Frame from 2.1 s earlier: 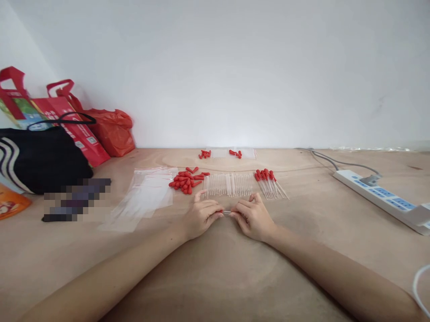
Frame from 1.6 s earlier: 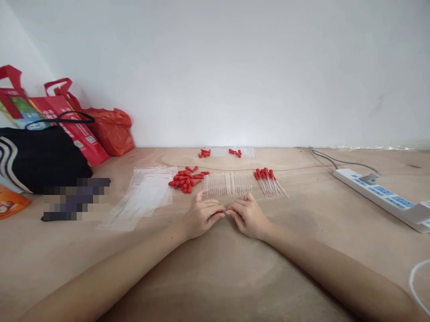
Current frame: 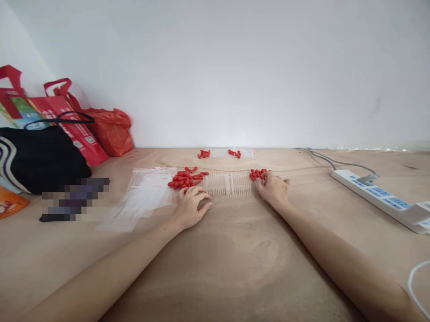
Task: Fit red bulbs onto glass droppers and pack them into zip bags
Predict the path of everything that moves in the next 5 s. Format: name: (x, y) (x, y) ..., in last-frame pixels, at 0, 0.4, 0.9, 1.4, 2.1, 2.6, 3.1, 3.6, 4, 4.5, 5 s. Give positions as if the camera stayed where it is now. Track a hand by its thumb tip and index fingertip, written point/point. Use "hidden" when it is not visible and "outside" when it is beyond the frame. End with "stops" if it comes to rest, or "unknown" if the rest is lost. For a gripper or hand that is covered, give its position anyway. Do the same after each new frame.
red rubber bulb: hidden hidden hidden (188, 188) (214, 206) (216, 204) (217, 206) (218, 209) (219, 210) (219, 212) (236, 178)
glass dropper tube: hidden hidden hidden (230, 203) (229, 208) (229, 205) (229, 206) (228, 208) (229, 210) (227, 211) (246, 186)
left hand: (209, 203)/(210, 200) (198, 190)/(195, 186) (191, 184)/(185, 181) (195, 187)/(193, 186) (218, 207)/(219, 205) (218, 205)/(220, 204) (218, 206)/(222, 207) (220, 209)/(221, 211) (220, 210)/(220, 212) (222, 212)/(222, 215) (211, 201)/(214, 189)
right hand: (259, 180)/(260, 180) (253, 182)/(255, 187) (256, 181)/(254, 185) (240, 206)/(243, 208) (232, 210)/(237, 209) (235, 205)/(237, 207) (235, 205)/(237, 208) (232, 208)/(236, 211) (232, 209)/(235, 212) (228, 209)/(230, 215) (248, 190)/(247, 194)

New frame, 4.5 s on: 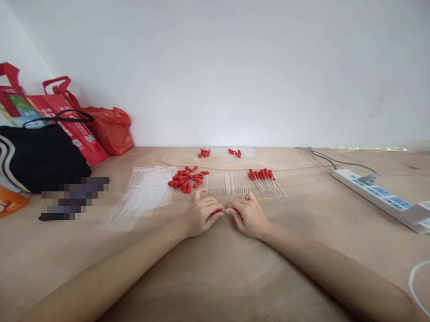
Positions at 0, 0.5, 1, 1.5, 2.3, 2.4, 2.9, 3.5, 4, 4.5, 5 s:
red rubber bulb: (220, 211) (237, 177) (251, 176) stops
glass dropper tube: (228, 210) (246, 185) (258, 186) stops
red rubber bulb: hidden hidden hidden hidden (199, 177) (207, 184) (218, 209) (217, 203) (218, 204) (220, 207) (220, 210)
glass dropper tube: hidden hidden hidden hidden (231, 198) (230, 208) (232, 210) (235, 201) (230, 205) (230, 207) (229, 210)
left hand: (222, 211)/(222, 214) (212, 200)/(214, 188) (210, 201)/(210, 198) (197, 187)/(194, 183) (197, 181)/(199, 180) (203, 188)/(205, 188) (220, 215)/(219, 205) (220, 204)/(219, 204) (220, 204)/(221, 206) (223, 208)/(222, 210) (225, 210)/(223, 214)
right hand: (228, 208)/(230, 214) (249, 190)/(248, 193) (262, 181)/(264, 183) (251, 184)/(254, 188) (240, 202)/(244, 203) (241, 208)/(245, 209) (240, 211)/(243, 206) (243, 200)/(244, 204) (239, 205)/(238, 208) (238, 206)/(238, 210) (234, 209)/(234, 216)

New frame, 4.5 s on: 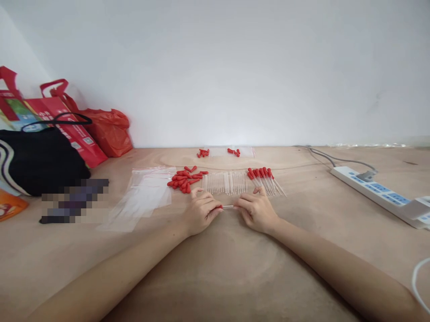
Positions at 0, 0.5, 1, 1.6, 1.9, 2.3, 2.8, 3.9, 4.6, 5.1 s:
red rubber bulb: (219, 207) (219, 210) (220, 199) (249, 175) stops
glass dropper tube: (229, 207) (228, 210) (232, 203) (256, 185) hidden hidden hidden (257, 185) stops
red rubber bulb: hidden hidden hidden hidden hidden hidden (188, 180) (218, 204) (219, 207) (218, 210)
left hand: (222, 208)/(221, 210) (224, 210)/(222, 213) (217, 201)/(223, 190) (210, 198)/(210, 182) (201, 189)/(197, 180) (194, 182)/(193, 181) (192, 179)/(192, 179) (218, 203)/(220, 206) (221, 207)/(222, 210) (222, 210)/(221, 212)
right hand: (237, 205)/(237, 210) (233, 208)/(233, 215) (238, 203)/(236, 203) (261, 182)/(261, 180) (255, 181)/(257, 183) (250, 182)/(251, 185) (249, 180)/(251, 184) (240, 206)/(236, 207) (238, 207)/(234, 209) (236, 208)/(235, 213)

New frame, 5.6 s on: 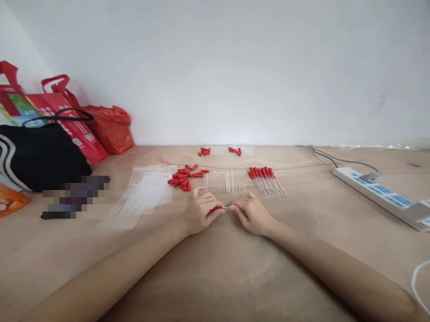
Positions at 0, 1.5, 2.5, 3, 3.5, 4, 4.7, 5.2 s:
red rubber bulb: (220, 208) (220, 208) (248, 173) stops
glass dropper tube: (228, 208) (231, 207) (252, 183) stops
red rubber bulb: hidden hidden hidden hidden (210, 159) (209, 208) (217, 198) (220, 203)
left hand: (223, 209)/(222, 211) (220, 209)/(221, 211) (210, 195)/(209, 194) (205, 169)/(209, 172) (211, 165)/(213, 163) (211, 211)/(216, 210) (216, 200)/(220, 199) (219, 202)/(224, 203)
right hand: (232, 207)/(235, 215) (236, 208)/(235, 210) (249, 179)/(249, 182) (248, 181)/(248, 184) (247, 179)/(249, 184) (246, 205)/(248, 206) (237, 205)/(240, 205) (237, 204)/(239, 206)

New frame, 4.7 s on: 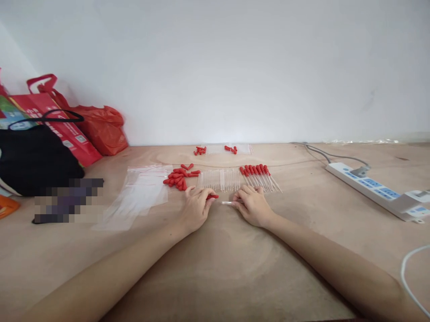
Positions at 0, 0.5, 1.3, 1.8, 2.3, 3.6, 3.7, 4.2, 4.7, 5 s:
red rubber bulb: (212, 197) (215, 201) (216, 207) (216, 206) (216, 206) (214, 205) (215, 205) (259, 164) (261, 168) (261, 168)
glass dropper tube: (230, 203) (227, 202) (226, 206) (226, 206) (224, 206) (223, 205) (224, 204) (266, 174) (267, 177) hidden
left hand: (212, 198)/(216, 197) (215, 201)/(220, 201) (218, 206)/(219, 207) (219, 207)/(219, 208) (219, 207)/(219, 207) (216, 205)/(216, 207) (216, 205)/(216, 207) (212, 204)/(213, 194) (212, 204)/(212, 203) (211, 205)/(212, 203)
right hand: (233, 202)/(236, 203) (232, 202)/(235, 204) (230, 204)/(232, 206) (229, 204)/(231, 207) (225, 204)/(227, 209) (229, 205)/(228, 206) (229, 205)/(228, 206) (263, 172)/(263, 170) (259, 178)/(258, 174) (260, 176)/(259, 175)

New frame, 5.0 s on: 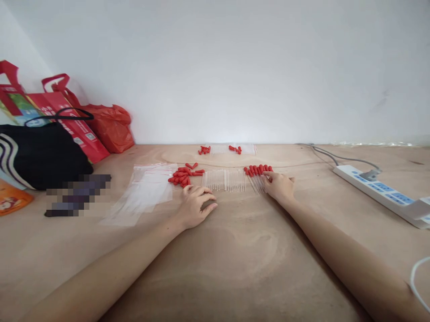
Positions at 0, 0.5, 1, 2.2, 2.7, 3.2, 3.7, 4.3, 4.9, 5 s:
red rubber bulb: hidden hidden (201, 170) (207, 205) (216, 204) (217, 205) (216, 208) (219, 212) (238, 176) (245, 172)
glass dropper tube: hidden hidden hidden (234, 202) (228, 204) (227, 205) (226, 207) (227, 211) (245, 186) (251, 182)
left hand: (215, 204)/(216, 202) (196, 182)/(195, 180) (203, 170)/(205, 172) (212, 204)/(208, 205) (217, 205)/(220, 203) (217, 206)/(220, 207) (218, 209)/(219, 213) (221, 212)/(222, 215) (213, 202)/(213, 182) (213, 203)/(214, 184)
right hand: (265, 177)/(263, 176) (247, 180)/(249, 185) (246, 179)/(247, 185) (240, 203)/(240, 205) (235, 206)/(234, 207) (235, 206)/(233, 208) (236, 205)/(232, 209) (229, 209)/(231, 214) (245, 190)/(242, 186) (250, 183)/(249, 179)

